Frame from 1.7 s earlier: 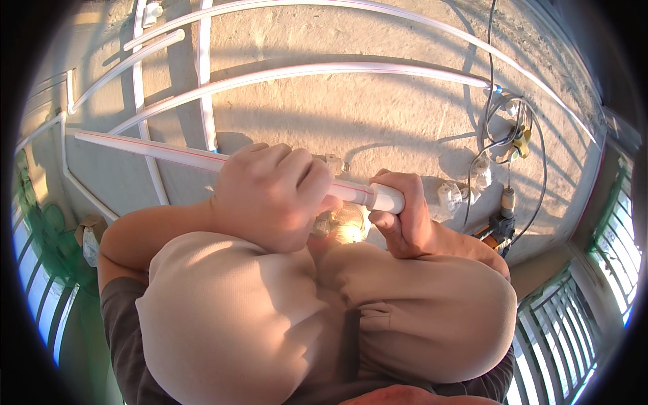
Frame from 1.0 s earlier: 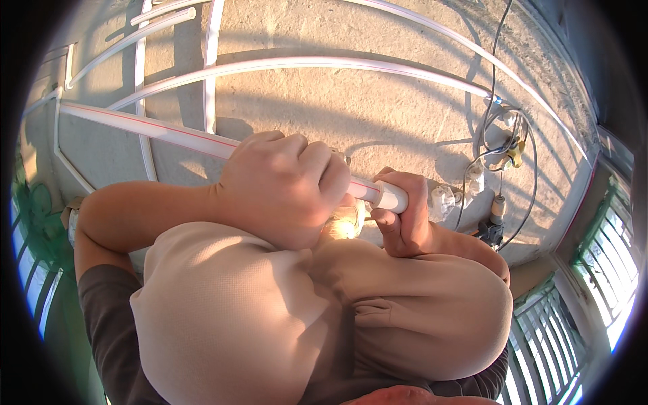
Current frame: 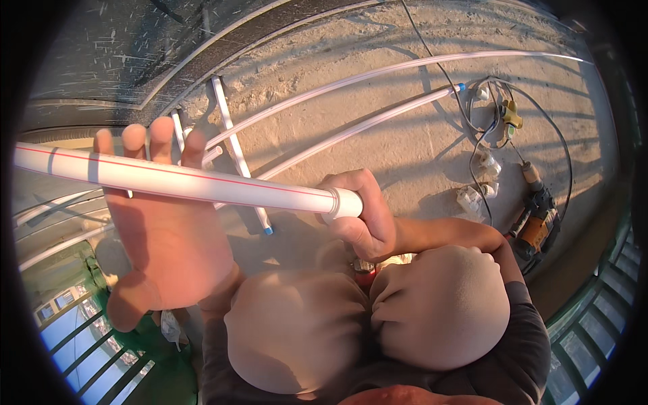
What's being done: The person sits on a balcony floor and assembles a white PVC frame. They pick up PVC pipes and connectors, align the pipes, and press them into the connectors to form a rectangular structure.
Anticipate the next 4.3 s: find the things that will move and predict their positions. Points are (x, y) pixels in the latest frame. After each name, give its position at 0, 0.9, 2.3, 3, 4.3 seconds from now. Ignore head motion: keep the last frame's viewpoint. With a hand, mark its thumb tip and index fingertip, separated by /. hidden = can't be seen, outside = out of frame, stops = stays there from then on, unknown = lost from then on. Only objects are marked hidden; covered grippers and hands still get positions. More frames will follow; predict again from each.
short white pipe with red stripe: (187, 183) (164, 205) (360, 136) (341, 157) (384, 119)
white elbow pipe connector: (345, 204) (359, 212) (367, 231) (366, 236) (369, 240)
left hand: (112, 315)/(109, 172) (154, 181)/(229, 223) (432, 155)/(392, 172) (414, 173)/(382, 181) (442, 119)/(405, 129)
right hand: (331, 233)/(323, 192) (359, 228)/(339, 202) (345, 257)/(350, 238) (334, 273)/(350, 240) (354, 266)/(344, 240)

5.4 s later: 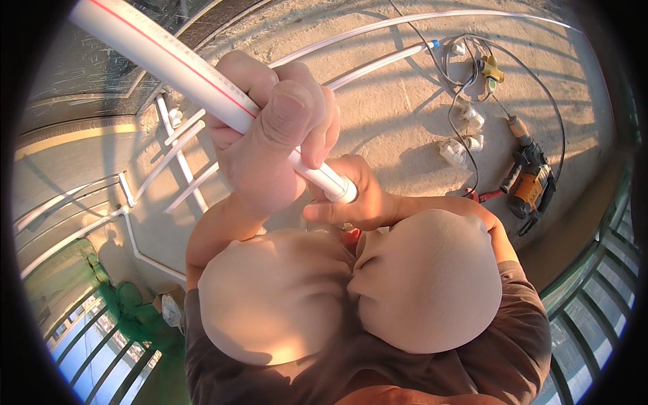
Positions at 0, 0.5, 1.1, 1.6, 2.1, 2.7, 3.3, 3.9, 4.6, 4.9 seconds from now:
short white pipe with red stripe: (225, 101) (196, 97) (268, 76) (268, 76) (274, 87) (271, 88) (612, 144) (571, 102) (224, 212) (164, 187)
white elbow pipe connector: (344, 191) (315, 163) (318, 197) (343, 197) (347, 198) (338, 191) (341, 177) (347, 180) (342, 187) (327, 161)
left hand: (287, 87)/(266, 103) (245, 51)/(236, 83) (249, 14)/(248, 40) (337, 94)/(292, 85) (356, 138)/(303, 115) (356, 133)/(311, 125) (168, 273)/(228, 225) (210, 290)/(237, 230) (249, 321)/(245, 258) (235, 215)/(248, 195)
right hand: (307, 220)/(317, 204) (316, 161)/(302, 160) (298, 237)/(294, 209) (305, 222)/(317, 217) (311, 230)/(324, 220) (302, 220)/(311, 204) (297, 208)/(324, 190) (305, 207)/(334, 192) (313, 212)/(329, 198) (300, 193)/(305, 150)

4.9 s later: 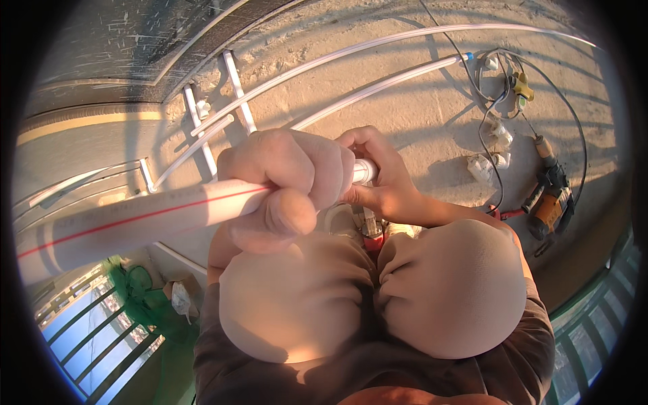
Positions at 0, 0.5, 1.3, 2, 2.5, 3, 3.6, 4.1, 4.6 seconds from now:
short white pipe with red stripe: (218, 202) (192, 156) (315, 34) (274, 106) (463, 59) (481, 67) (473, 58) stops
white elbow pipe connector: (366, 171) (351, 171) (350, 188) (358, 191) (414, 152) (454, 131) (435, 139) stops
longer white pipe with red stripe: (319, 115) (319, 115) (319, 115) (319, 115) (319, 115) (298, 104) (265, 116) (233, 146) (203, 189)
blue pipe end cap: (469, 57) (469, 57) (469, 57) (469, 57) (469, 57) (449, 64) (452, 54) hidden hidden
left hand: (289, 232)/(295, 206) (267, 137)/(283, 155) (364, 12)/(344, 69) (319, 128)/(317, 123) (326, 120)/(320, 95) (283, 120)/(287, 113) (235, 142)/(237, 137) (270, 141)/(270, 138) (264, 177)/(259, 179)
right hand: (335, 201)/(342, 157) (339, 193)/(341, 158) (354, 206)/(332, 180) (337, 224)/(337, 195) (407, 139)/(408, 142) (439, 127)/(456, 119) (422, 89)/(421, 73) (407, 118)/(419, 109) (433, 124)/(440, 125)

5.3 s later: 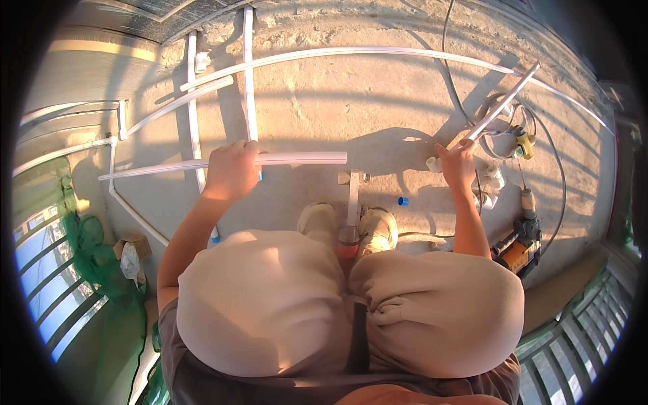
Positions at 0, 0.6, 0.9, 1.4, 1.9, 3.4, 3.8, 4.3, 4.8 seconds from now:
short white pipe with red stripe: (501, 105) (549, 125) (562, 153) (550, 198) (545, 183) (532, 201) (520, 239) (488, 161) (467, 126)
white elbow pipe connector: (435, 164) (480, 167) (473, 152) (456, 159) (450, 160) (442, 155) (431, 178) (387, 191) (378, 184)
longer white pipe with red stripe: (238, 161) (93, 238) (138, 191) (208, 174) (179, 166) (181, 179) (208, 162) (254, 157) (253, 156)
left hand: (254, 159)/(250, 158) (226, 153)/(228, 143) (239, 147)/(241, 132) (288, 176)/(293, 161) (284, 161)/(282, 139) (257, 182)/(234, 155) (290, 174)/(288, 157) (306, 181)/(297, 177) (312, 185)/(299, 182)
right hand: (440, 145)/(465, 144) (484, 154)/(485, 141) (477, 151)/(474, 136) (450, 164)/(453, 141) (443, 171)/(445, 144) (433, 166)/(437, 145) (420, 190)/(422, 173) (381, 202)/(385, 189) (372, 195)/(375, 182)

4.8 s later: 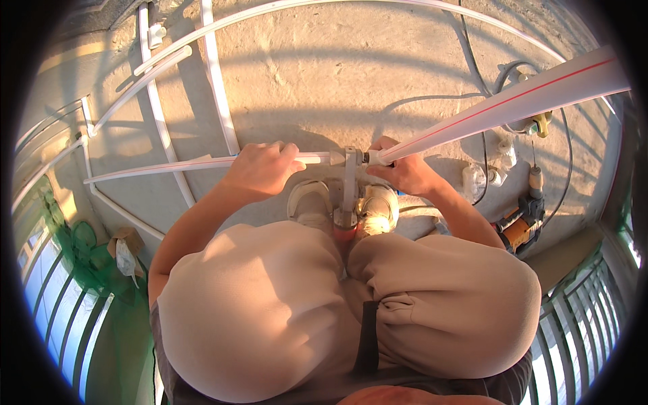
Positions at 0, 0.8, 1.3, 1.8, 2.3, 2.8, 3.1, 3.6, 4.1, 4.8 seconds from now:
short white pipe with red stripe: (496, 111) (494, 119) (489, 94) (516, 164) (518, 155) (512, 154) (489, 80) (474, 66) (472, 76) (469, 71)
white elbow pipe connector: (378, 158) (375, 162) (376, 164) (379, 173) (380, 173) (376, 173) (373, 163) stops
left hand: (300, 165)/(283, 163) (303, 168)/(294, 168) (303, 170)/(292, 170) (311, 179)/(298, 179) (314, 179)/(300, 177) (313, 177)/(298, 176) (315, 170)/(297, 169) stops
right hand: (370, 172)/(373, 155) (365, 178)/(368, 165) (369, 179)/(372, 172) (368, 187)/(375, 183) (367, 187)/(375, 183) (365, 187)/(374, 182) (364, 180)/(368, 173) (363, 174)/(365, 164) (365, 174)/(365, 165) (367, 174)/(367, 157)

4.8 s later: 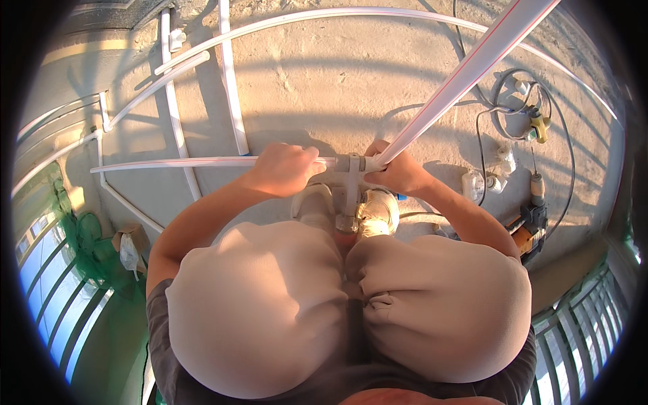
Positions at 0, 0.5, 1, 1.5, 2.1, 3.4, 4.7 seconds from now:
short white pipe with red stripe: (464, 78) (474, 88) (492, 100) (546, 236) (550, 242) (554, 246) (615, 254)
white elbow pipe connector: (375, 164) (376, 164) (380, 165) (433, 183) (422, 191) (416, 192) (477, 188)
longer white pipe with red stripe: (218, 162) (217, 162) (198, 164) (243, 158) (238, 171) (230, 165) hidden
left hand: (320, 168)/(301, 167) (315, 172)/(299, 169) (275, 168)/(257, 165) (353, 189)/(335, 171) (359, 197)/(341, 180) (355, 198)/(343, 184) unknown
right hand: (368, 178)/(369, 162) (375, 175)/(376, 158) (379, 178)/(380, 162) (420, 200)/(427, 172) (405, 208)/(410, 179) (400, 203)/(408, 178) (456, 217)/(469, 150)

